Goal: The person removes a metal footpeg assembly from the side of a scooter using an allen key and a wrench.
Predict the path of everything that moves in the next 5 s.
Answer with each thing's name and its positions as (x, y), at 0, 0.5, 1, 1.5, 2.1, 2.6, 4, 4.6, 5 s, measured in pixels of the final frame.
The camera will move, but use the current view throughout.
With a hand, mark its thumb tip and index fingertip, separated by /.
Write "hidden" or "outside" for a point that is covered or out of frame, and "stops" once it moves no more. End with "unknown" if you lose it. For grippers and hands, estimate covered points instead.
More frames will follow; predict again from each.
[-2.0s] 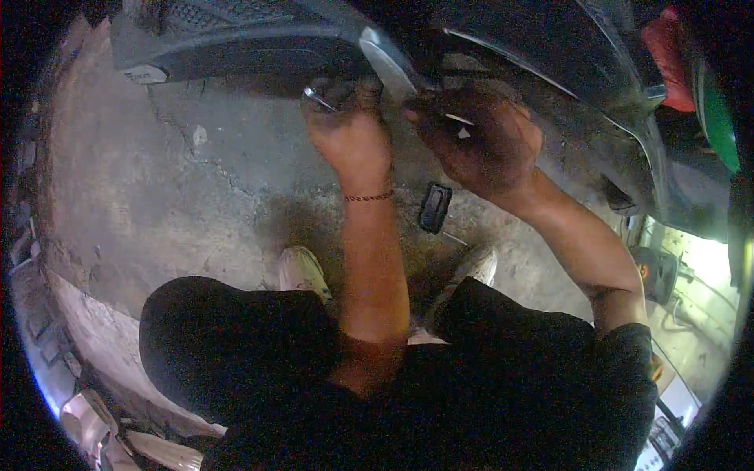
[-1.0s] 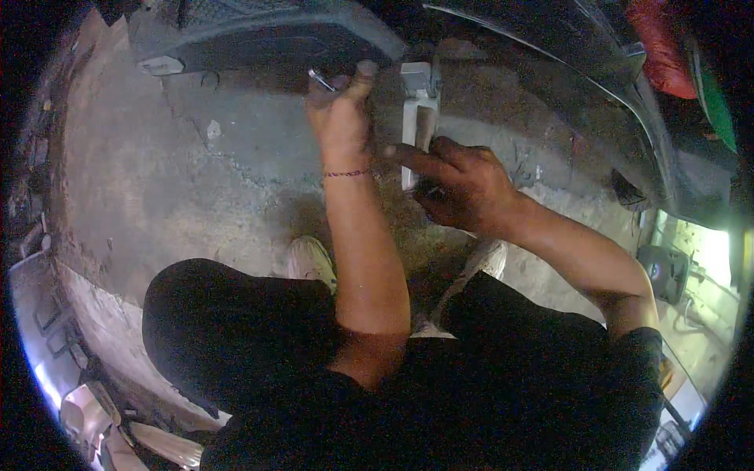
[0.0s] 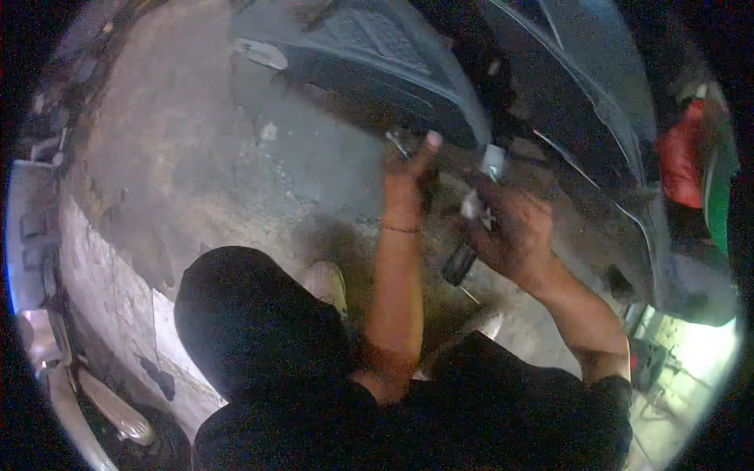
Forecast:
silver folding footpeg: (477, 198) (450, 187) (460, 200) (467, 206) (480, 128) (479, 193) (493, 136) (474, 204) (474, 203)
small silver combination wrench: (402, 147) (401, 153) (395, 177) (418, 184) (405, 160) (409, 162) (422, 141) (422, 142) (422, 136)
left hand: (432, 136)/(425, 130) (416, 135)/(425, 128) (374, 146)/(391, 138) (399, 140)/(417, 139) (428, 143)/(427, 132) (419, 143)/(424, 134) (467, 151)/(440, 126) (473, 146)/(423, 115) (476, 143)/(431, 112)
right hand: (464, 222)/(472, 174) (464, 197)/(476, 159) (452, 249)/(448, 216) (455, 255)/(445, 229) (474, 159)/(486, 118) (442, 227)/(463, 208) (485, 162)/(497, 127) (479, 224)/(473, 191) (478, 250)/(465, 213)

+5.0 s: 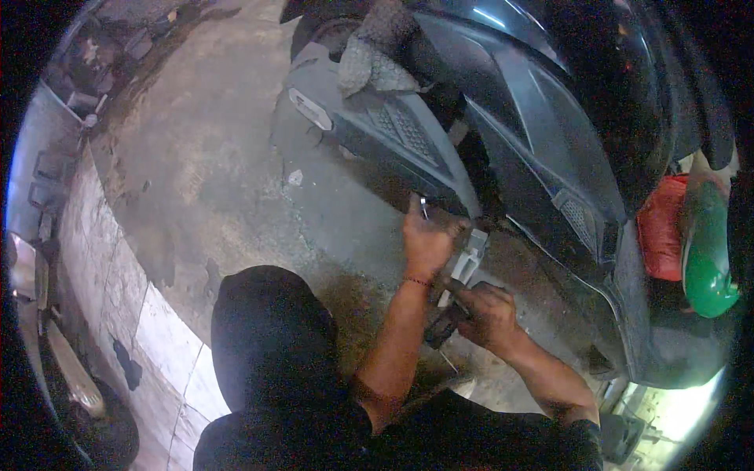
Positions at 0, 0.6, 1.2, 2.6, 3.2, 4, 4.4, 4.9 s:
small silver combination wrench: (425, 210) (425, 211) (427, 212) (434, 223) (424, 259) (416, 286) stops
thin metal allen key: hidden hidden (512, 279) hidden hidden (471, 322) stops
left hand: (468, 221)/(437, 190) (459, 221)/(443, 198) (452, 223)/(431, 199) (453, 215)/(437, 200) (377, 229)/(383, 236) (400, 212)/(420, 202) (380, 213)/(400, 200) (400, 225)/(423, 214)
right hand: (457, 312)/(449, 277) (453, 316)/(447, 276) (447, 324)/(432, 292) (441, 333)/(438, 308) (469, 311)/(469, 308) (474, 292)/(477, 287) (478, 300)/(477, 293) (472, 299)/(477, 290)

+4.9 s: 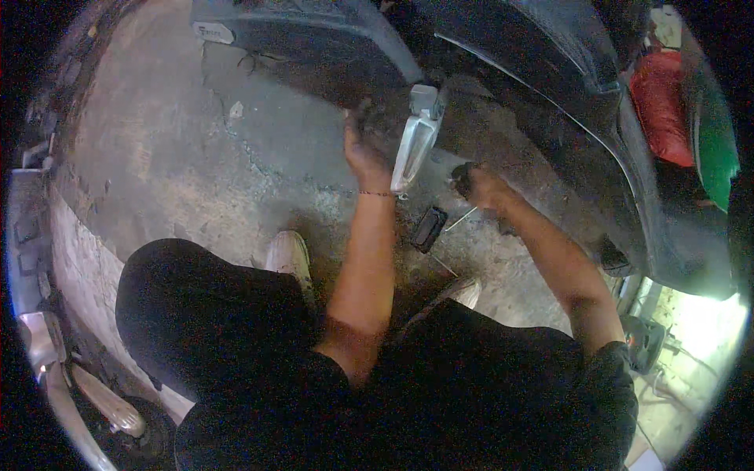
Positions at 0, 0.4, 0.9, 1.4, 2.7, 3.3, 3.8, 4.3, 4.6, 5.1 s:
silver folding footpeg: (415, 152) (415, 152) (415, 152) (415, 152) (406, 103) (410, 121) (393, 113) (411, 127) (422, 136) (422, 136)
left hand: (343, 114)/(370, 98) (359, 115)/(381, 99) (256, 109)/(280, 88) (331, 103)/(346, 93) (415, 123)/(395, 85) (399, 135)/(383, 115) (253, 86)/(282, 85) (255, 117)/(270, 119) (182, 130)/(193, 126) (319, 78)/(340, 83)
right hand: (457, 190)/(462, 180) (452, 175)/(458, 171) (426, 141)/(432, 140) (517, 134)/(508, 112) (468, 111)/(446, 97) (476, 102)/(455, 84) (456, 95)/(473, 93) (336, 169)/(358, 144) (378, 216)/(383, 207) (365, 218)/(361, 200)

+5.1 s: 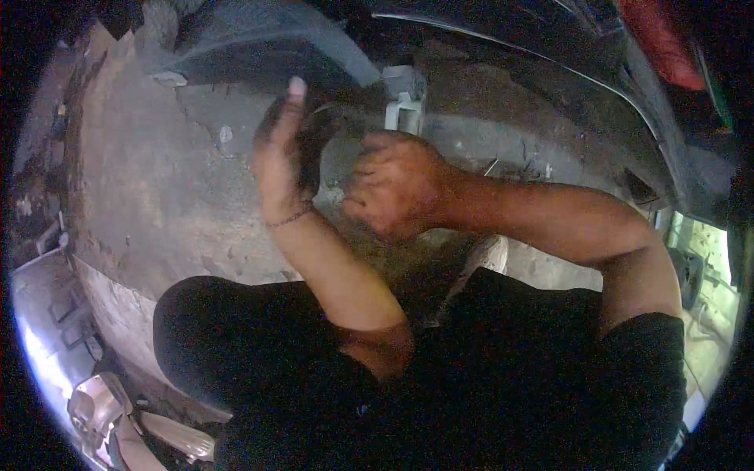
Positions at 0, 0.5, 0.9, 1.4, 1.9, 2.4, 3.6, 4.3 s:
left hand: (278, 92)/(305, 86) (305, 76)/(349, 71) (310, 71)/(344, 65) (322, 67)/(361, 65) (354, 66)/(347, 59) (366, 54)/(346, 56) (352, 27)/(350, 45) (371, 78)/(297, 69)
right hand: (373, 216)/(363, 200) (365, 225)/(358, 209) (360, 227)/(366, 211) (370, 219)/(354, 205) (367, 217)/(363, 204) (369, 227)/(366, 212) (372, 235)/(366, 222) (364, 227)/(366, 215)

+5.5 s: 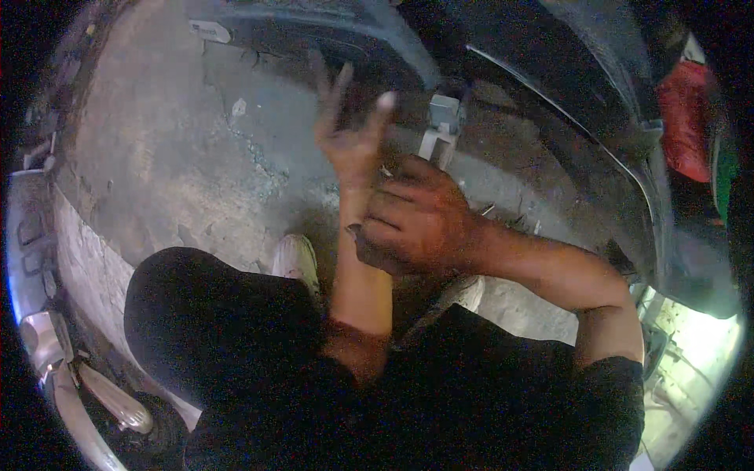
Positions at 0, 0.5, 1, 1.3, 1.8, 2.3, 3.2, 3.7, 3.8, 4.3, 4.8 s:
left hand: (380, 104)/(342, 68) (374, 139)/(387, 129) (377, 157)/(388, 151) (381, 154)/(391, 151) (386, 156)/(396, 154) (372, 152)/(384, 149) (352, 130)/(343, 125) (376, 183)/(361, 180) (379, 185)/(361, 185) (392, 183)/(379, 181) (392, 173)/(379, 173)
right hand: (370, 242)/(370, 228) (334, 111)/(339, 97) (378, 274)/(352, 264) (346, 74)/(344, 42) (376, 207)/(341, 193) (378, 125)/(349, 81) (451, 214)/(453, 197) (445, 177)/(439, 159) (449, 186)/(444, 168) (460, 230)/(464, 211) (434, 249)/(437, 218)

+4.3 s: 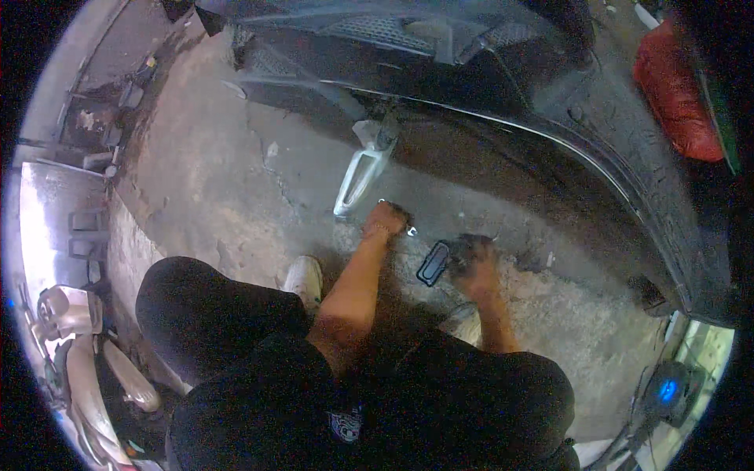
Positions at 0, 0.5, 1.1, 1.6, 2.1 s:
small silver combination wrench: (402, 223) (402, 223) (402, 223) (408, 215) (458, 227)
black phone-like rectangular device: (435, 263) (441, 266) (435, 283) (492, 267) (535, 259)
left hand: (402, 215)/(392, 214) (403, 206)/(394, 207) (398, 213)/(388, 212) (401, 209)/(392, 212) (445, 200)/(454, 209)
right hand: (462, 261)/(466, 241) (437, 278)/(440, 248) (444, 273)/(444, 260) (510, 271)/(512, 260) (552, 264)/(553, 260)

